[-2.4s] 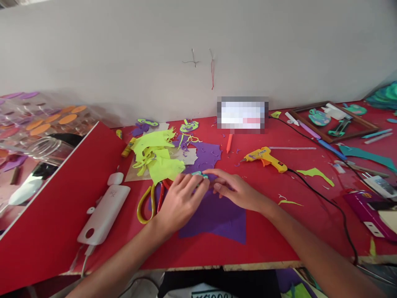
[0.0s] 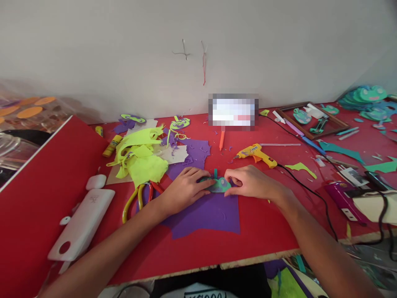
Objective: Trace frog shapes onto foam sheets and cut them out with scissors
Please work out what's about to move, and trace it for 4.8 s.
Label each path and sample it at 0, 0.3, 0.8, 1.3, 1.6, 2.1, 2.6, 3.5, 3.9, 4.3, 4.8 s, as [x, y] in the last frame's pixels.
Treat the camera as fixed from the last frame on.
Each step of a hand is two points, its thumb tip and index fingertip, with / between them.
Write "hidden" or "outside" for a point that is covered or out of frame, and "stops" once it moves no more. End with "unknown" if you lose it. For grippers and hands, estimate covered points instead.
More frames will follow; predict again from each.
orange marker pen: [222, 138] [222, 138] [222, 138] [222, 138] [222, 138] [222, 138] [222, 140] [249, 159] [241, 166] stops
left hand: [209, 192]/[215, 184] [209, 191]/[215, 184] [208, 193]/[214, 186] [207, 193]/[215, 188] [208, 193]/[215, 188] [208, 193]/[215, 188] [208, 193]/[215, 188] [217, 194]/[226, 187] [220, 198]/[227, 193] stops
right hand: [223, 192]/[230, 185] [235, 188]/[231, 188] [231, 179]/[230, 183] [231, 175]/[242, 177] [236, 161]/[233, 166] [227, 138]/[229, 139] [222, 140]/[221, 131] [241, 159]/[234, 157] [229, 170]/[233, 174] stops

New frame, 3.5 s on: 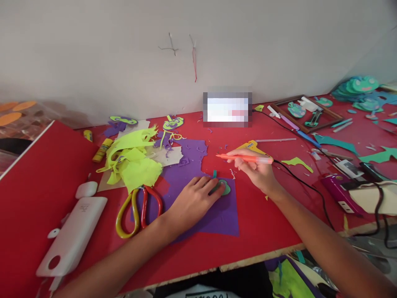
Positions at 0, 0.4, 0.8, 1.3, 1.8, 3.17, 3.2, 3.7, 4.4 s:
orange marker pen: [244, 158] [237, 165] [234, 167] [236, 166] [237, 166] [239, 169] [239, 169] [239, 171] [238, 175]
right hand: [236, 158]/[230, 156] [225, 169]/[230, 173] [221, 173]/[227, 177] [224, 171]/[229, 175] [225, 171]/[230, 175] [230, 175]/[234, 180] [230, 175]/[234, 180] [231, 176]/[234, 180] [231, 181]/[235, 186]

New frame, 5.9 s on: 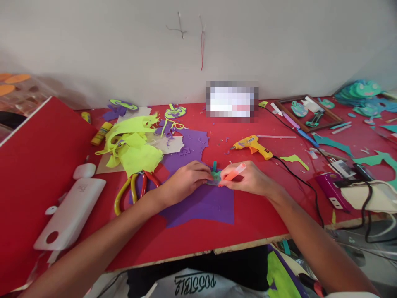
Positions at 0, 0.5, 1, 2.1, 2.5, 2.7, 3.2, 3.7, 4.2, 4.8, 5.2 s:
teal foam frog template: [215, 177] [214, 177] [213, 177] [213, 168] [210, 174] [217, 175] stops
orange marker pen: [232, 175] [231, 175] [231, 176] [219, 179] [227, 174] [254, 136] [224, 152] [220, 156] [217, 155] [213, 157] [211, 156]
left hand: [207, 179]/[213, 181] [206, 177]/[213, 181] [203, 176]/[211, 181] [204, 175]/[210, 176] [203, 178]/[211, 179] [208, 187]/[214, 180] [220, 201]/[217, 180] [220, 202]/[217, 181] [221, 203]/[217, 180] [222, 204]/[218, 180] [225, 203]/[216, 179]
right hand: [221, 183]/[226, 185] [218, 184]/[224, 186] [221, 181]/[224, 186] [208, 185]/[207, 186] [216, 179]/[217, 183] [231, 140]/[231, 148] [214, 159]/[219, 163] [212, 162]/[216, 166] [206, 161]/[212, 166] [204, 161]/[207, 165] [200, 162]/[205, 165]

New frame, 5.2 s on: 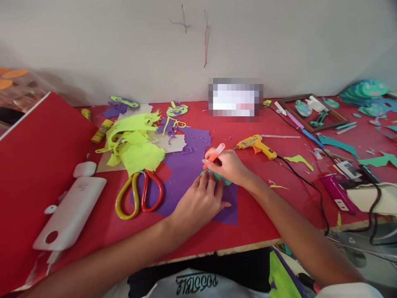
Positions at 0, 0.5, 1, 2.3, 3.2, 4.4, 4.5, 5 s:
orange marker pen: [214, 156] [209, 158] [206, 161] [221, 147] [212, 169] [245, 140] stops
left hand: [227, 204]/[219, 179] [228, 206]/[218, 180] [228, 206]/[217, 181] [229, 204]/[217, 183] [197, 170]/[207, 170] [213, 183]/[222, 173] [213, 182]/[221, 172] [211, 180]/[223, 169]
right hand: [203, 161]/[208, 165] [199, 164]/[204, 167] [197, 166]/[202, 170] [208, 150]/[211, 156] [201, 174]/[205, 179] [233, 140]/[234, 150] stops

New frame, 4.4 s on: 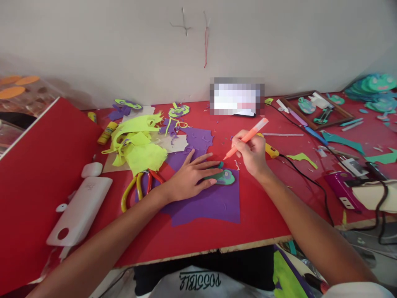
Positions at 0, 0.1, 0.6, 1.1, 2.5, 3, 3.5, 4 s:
teal foam frog template: [223, 176] [223, 176] [222, 176] [190, 147] [192, 144] [188, 145] stops
orange marker pen: [246, 138] [245, 139] [245, 137] [232, 148] [229, 150] [228, 145] [210, 152] [210, 152]
left hand: [215, 182]/[224, 172] [215, 181]/[223, 171] [213, 179]/[225, 167] [188, 151]/[192, 137] [192, 154]/[200, 152] [196, 161]/[204, 157] [193, 165]/[198, 160] unknown
right hand: [234, 139]/[235, 148] [233, 140]/[234, 149] [232, 138]/[233, 147] [220, 151]/[224, 158] [220, 155]/[226, 164] [224, 144]/[219, 144] [222, 150]/[209, 140] [218, 156]/[206, 155]

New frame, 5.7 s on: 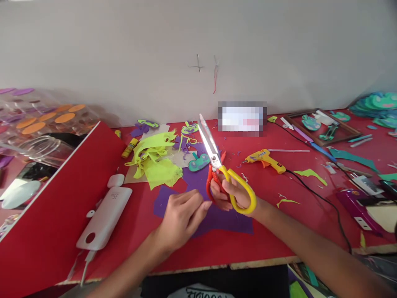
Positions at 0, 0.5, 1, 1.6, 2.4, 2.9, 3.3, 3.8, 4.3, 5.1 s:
orange marker pen: [223, 157] [223, 157] [224, 157] [179, 154] stops
scissors with yellow and red handles: [220, 170] [247, 176] [271, 181] [277, 192] [299, 210] [288, 207] [280, 206] [271, 205] [268, 205] [261, 208]
large purple foam sheet: [212, 214] [212, 214] [212, 214] [212, 214] [219, 204] [218, 204] [215, 204] [215, 205] [213, 205] [210, 208]
left hand: [207, 200]/[201, 213] [206, 189]/[211, 172] [211, 168]/[218, 156] [214, 171]/[215, 170] [234, 188]/[231, 187] [234, 185]/[231, 186] [234, 185]/[230, 186] [233, 185]/[231, 187] [232, 184]/[230, 186] [230, 182]/[228, 186]

